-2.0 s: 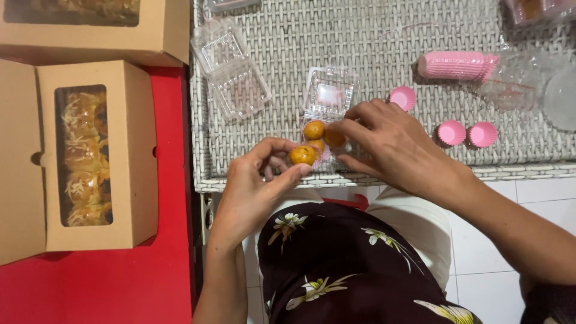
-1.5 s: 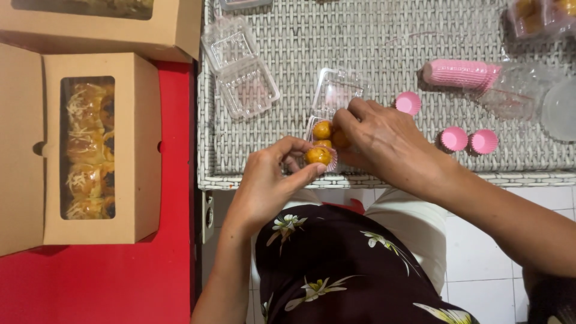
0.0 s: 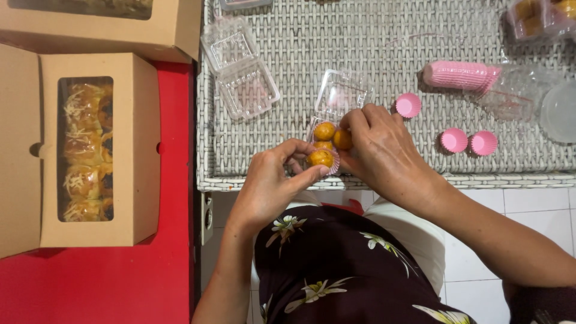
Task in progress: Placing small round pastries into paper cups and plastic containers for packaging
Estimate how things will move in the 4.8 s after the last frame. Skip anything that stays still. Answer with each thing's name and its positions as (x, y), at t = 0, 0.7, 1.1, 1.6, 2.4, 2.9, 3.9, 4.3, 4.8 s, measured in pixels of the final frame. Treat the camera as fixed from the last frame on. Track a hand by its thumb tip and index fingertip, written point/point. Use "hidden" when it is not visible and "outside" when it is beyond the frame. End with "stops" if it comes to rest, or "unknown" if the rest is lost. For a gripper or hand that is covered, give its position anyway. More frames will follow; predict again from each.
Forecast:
clear plastic clamshell container: (337, 119) (344, 124) (349, 124) (353, 126) (358, 132) (358, 137) (355, 146) (353, 147) (359, 148)
round golden pastry in pink paper cup: (320, 159) (332, 159) (334, 160) (356, 160) (351, 161) (348, 164) (342, 165) (343, 165) hidden
round golden pastry in pink paper cup: (343, 140) (352, 143) (356, 145) (381, 136) (379, 141) (375, 144) (362, 157) stops
left hand: (324, 170)/(315, 157) (334, 169)/(325, 153) (340, 170)/(329, 156) (363, 169)/(352, 155) (354, 174)/(355, 148) (349, 173)/(354, 152) (342, 173)/(344, 153) (343, 173)/(345, 152) (357, 170)/(358, 149)
right hand: (342, 156)/(347, 128) (359, 160)/(361, 137) (362, 161)/(366, 143) (383, 156)/(388, 131) (378, 162)/(385, 135) (376, 164)/(379, 136) (359, 173)/(373, 154) (366, 183)/(368, 150) (372, 170)/(382, 159)

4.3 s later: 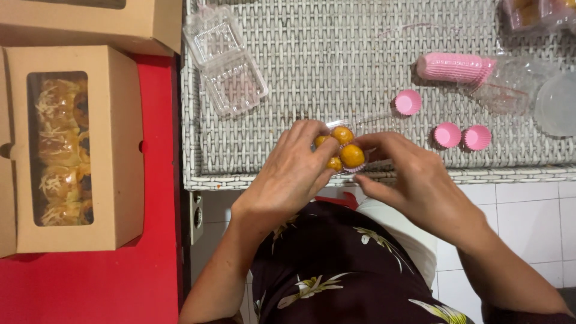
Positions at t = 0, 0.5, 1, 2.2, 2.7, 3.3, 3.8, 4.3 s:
round golden pastry in pink paper cup: (334, 164) hidden hidden (313, 158) stops
round golden pastry in pink paper cup: (352, 157) (353, 156) (346, 159) (335, 160) stops
left hand: (335, 172)/(336, 150) (348, 168)/(349, 147) (341, 169)/(344, 150) (310, 155)/(307, 137) (292, 153)/(292, 165) (292, 154)/(293, 167) (293, 154)/(292, 168) (332, 170)/(319, 147)
right hand: (357, 182)/(359, 148) (364, 168)/(374, 157) (359, 165)/(368, 160) (353, 170)/(354, 158) (348, 165)/(355, 161) (352, 173)/(352, 163) stops

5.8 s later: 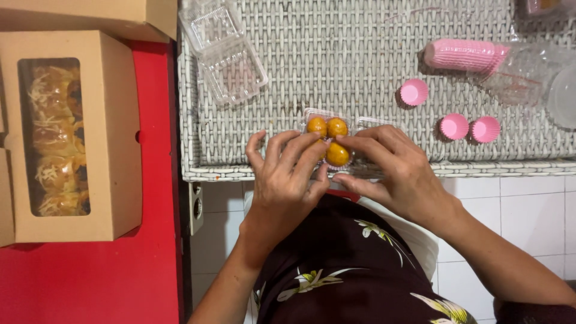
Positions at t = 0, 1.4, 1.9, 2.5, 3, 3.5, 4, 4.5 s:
right hand: (338, 179)/(341, 140) (340, 166)/(345, 145) (340, 166)/(347, 150) (338, 168)/(346, 148) (340, 172)/(344, 151) (338, 167)/(337, 144) (335, 166)/(336, 146) (338, 164)/(347, 142)

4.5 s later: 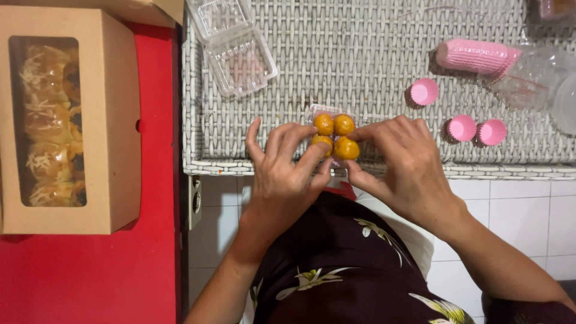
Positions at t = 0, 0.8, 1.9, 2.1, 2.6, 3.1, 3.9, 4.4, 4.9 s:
left hand: (329, 158)/(325, 147) (338, 167)/(336, 152) (341, 167)/(333, 157) (340, 167)/(331, 159) (317, 157)/(328, 144) (324, 155)/(327, 144) (328, 157)/(329, 139) (325, 157)/(327, 136) (318, 168)/(310, 147)
right hand: (347, 162)/(357, 139) (358, 166)/(362, 139) (351, 161)/(341, 137) (348, 165)/(338, 138) (341, 157)/(345, 140) (339, 159)/(344, 141) (341, 157)/(347, 141) (341, 154)/(349, 144) (364, 158)/(370, 141)

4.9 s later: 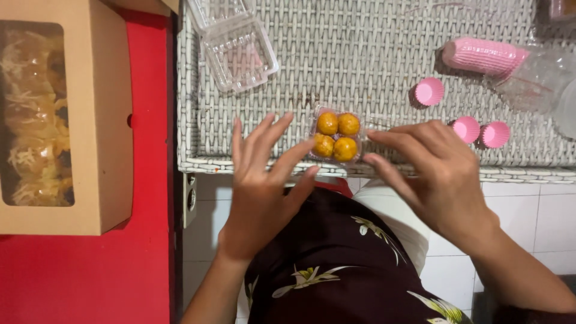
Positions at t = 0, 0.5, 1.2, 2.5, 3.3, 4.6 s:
clear plastic clamshell container: (347, 137) (347, 137) (351, 135) (357, 139) (361, 131) (356, 122)
round golden pastry in pink paper cup: (323, 146) (323, 146) (326, 146) (362, 154) (373, 144) (372, 133)
round golden pastry in pink paper cup: (345, 149) (345, 149) (348, 148) (375, 138) (378, 124) (373, 112)
left hand: (319, 169)/(311, 147) (261, 182)/(263, 169) (300, 154)/(293, 128) (347, 166)/(349, 173) (360, 160)/(360, 170) (359, 150)/(355, 159)
right hand: (367, 160)/(373, 142) (405, 147)/(417, 149) (435, 160)/(449, 115) (375, 177)/(380, 166) (398, 161)/(416, 124) (393, 146)/(406, 113)

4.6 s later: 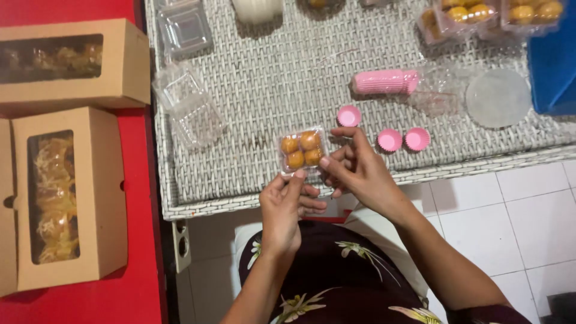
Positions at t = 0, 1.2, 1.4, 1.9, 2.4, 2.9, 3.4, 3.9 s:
clear plastic clamshell container: (302, 150) (299, 150) (297, 149) (297, 151) (299, 160) (304, 159) (523, 61) (495, 84)
left hand: (301, 172)/(303, 180) (308, 167)/(309, 181) (307, 165)/(307, 177) (310, 167)/(308, 181) (309, 185)/(311, 192) (308, 191)/(311, 184) (343, 235)/(347, 226) (389, 225)/(391, 211)
right hand: (324, 163)/(332, 134) (320, 171)/(327, 137) (317, 166)/(325, 136) (318, 169)/(326, 138) (313, 194)/(284, 143) (318, 179)/(279, 136) (496, 101)/(520, 35) (475, 113)/(488, 59)

